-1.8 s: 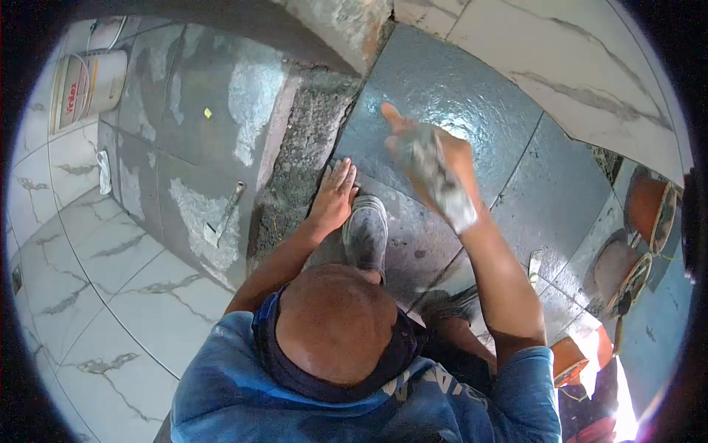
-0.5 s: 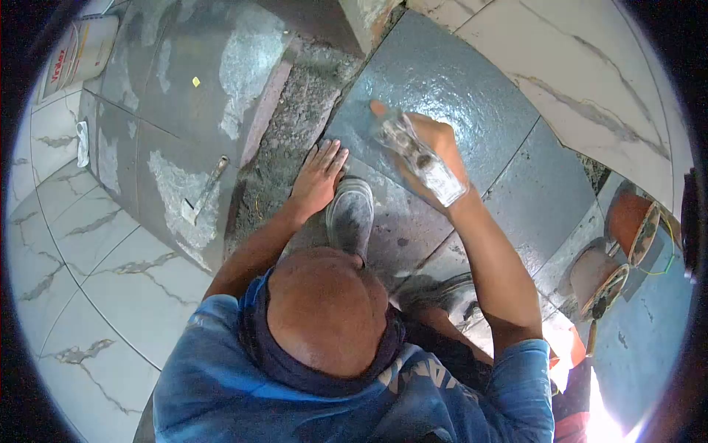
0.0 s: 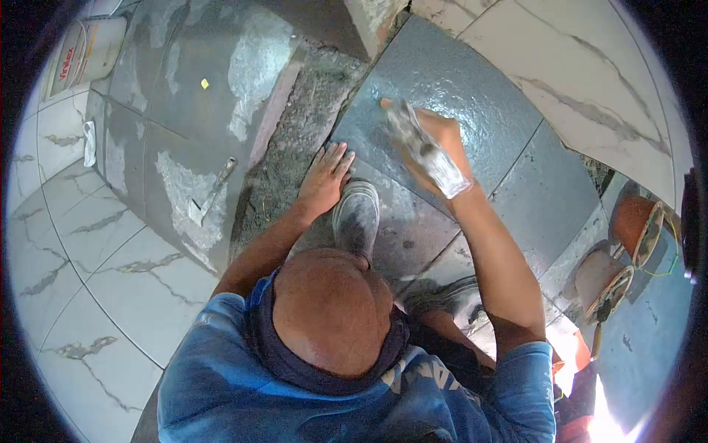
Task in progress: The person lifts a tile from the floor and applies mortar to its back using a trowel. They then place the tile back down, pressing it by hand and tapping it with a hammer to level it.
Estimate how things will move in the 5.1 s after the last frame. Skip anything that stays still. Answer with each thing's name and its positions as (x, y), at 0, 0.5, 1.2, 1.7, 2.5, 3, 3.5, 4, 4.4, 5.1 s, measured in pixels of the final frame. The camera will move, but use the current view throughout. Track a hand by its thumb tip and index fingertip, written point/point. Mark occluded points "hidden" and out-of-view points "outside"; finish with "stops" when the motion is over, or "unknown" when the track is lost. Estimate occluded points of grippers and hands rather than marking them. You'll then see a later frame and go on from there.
claw hammer with orange handle: (421, 145) (430, 106) (565, 175) (613, 218) (538, 237) (566, 220) (600, 123) (584, 100) (566, 91) (530, 96)
left hand: (346, 178)/(351, 156) (349, 176)/(354, 155) (396, 184)/(430, 142) (415, 169)/(452, 130) (496, 123)/(543, 133) (494, 122)/(536, 123) (441, 118)/(462, 67) (442, 118)/(460, 65) (419, 124)/(410, 74) (365, 198)/(353, 155)
right hand: (391, 141)/(390, 122) (410, 109)/(411, 93) (544, 155)/(542, 158) (599, 191)/(595, 175) (536, 213)/(543, 208) (567, 194)/(566, 188) (573, 100)/(570, 85) (552, 89)/(549, 74) (522, 68)/(525, 80) (464, 72)/(465, 71)

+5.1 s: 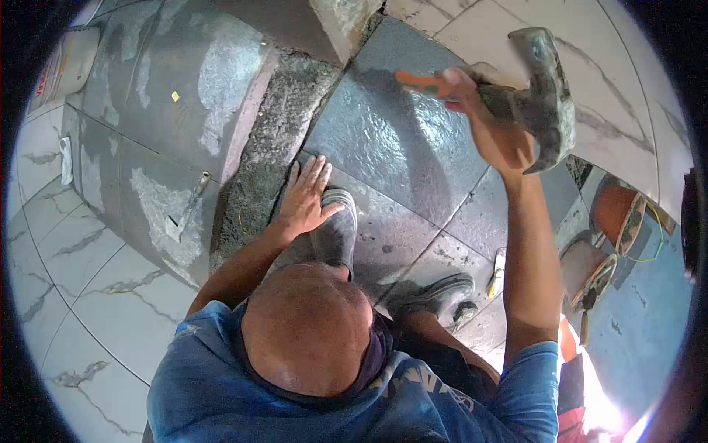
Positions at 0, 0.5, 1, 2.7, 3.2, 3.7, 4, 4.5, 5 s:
claw hammer with orange handle: (509, 102) (397, 117) (407, 116) (529, 162) (483, 115) (516, 98) (521, 109) (457, 40) (555, 186)
left hand: (341, 206)/(327, 163) (342, 204)/(326, 162) (342, 205)/(327, 163) (363, 175)/(349, 129) (358, 176)/(351, 123) (359, 174)/(349, 122) (362, 176)/(350, 122) (361, 176)/(349, 121) (366, 188)/(355, 154)
right hand: (440, 79)/(440, 76) (361, 112)/(369, 103) (380, 117)/(383, 103) (535, 159)/(531, 143) (500, 132)/(498, 115) (514, 109)/(512, 96) (502, 99)/(505, 93) (438, 43)/(445, 43) (517, 154)/(515, 152)

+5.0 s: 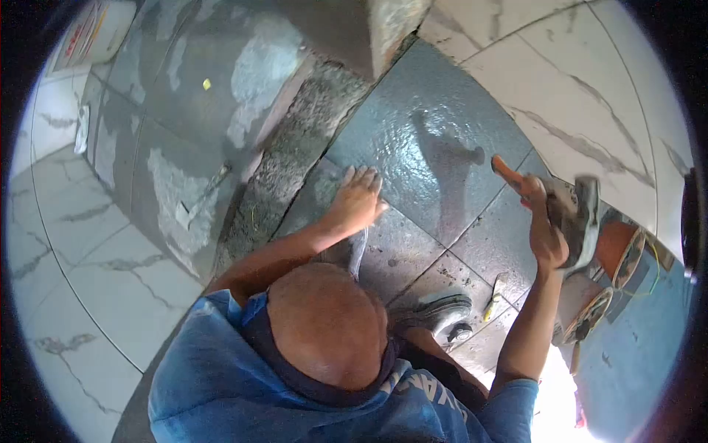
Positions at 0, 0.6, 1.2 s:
claw hammer with orange handle: (561, 214) (431, 181) (551, 260)
left hand: (381, 200)/(375, 167) (378, 213)/(353, 171) (393, 193)/(379, 143)
right hand: (529, 181)/(527, 179) (399, 162)/(402, 161) (524, 227)/(527, 214)

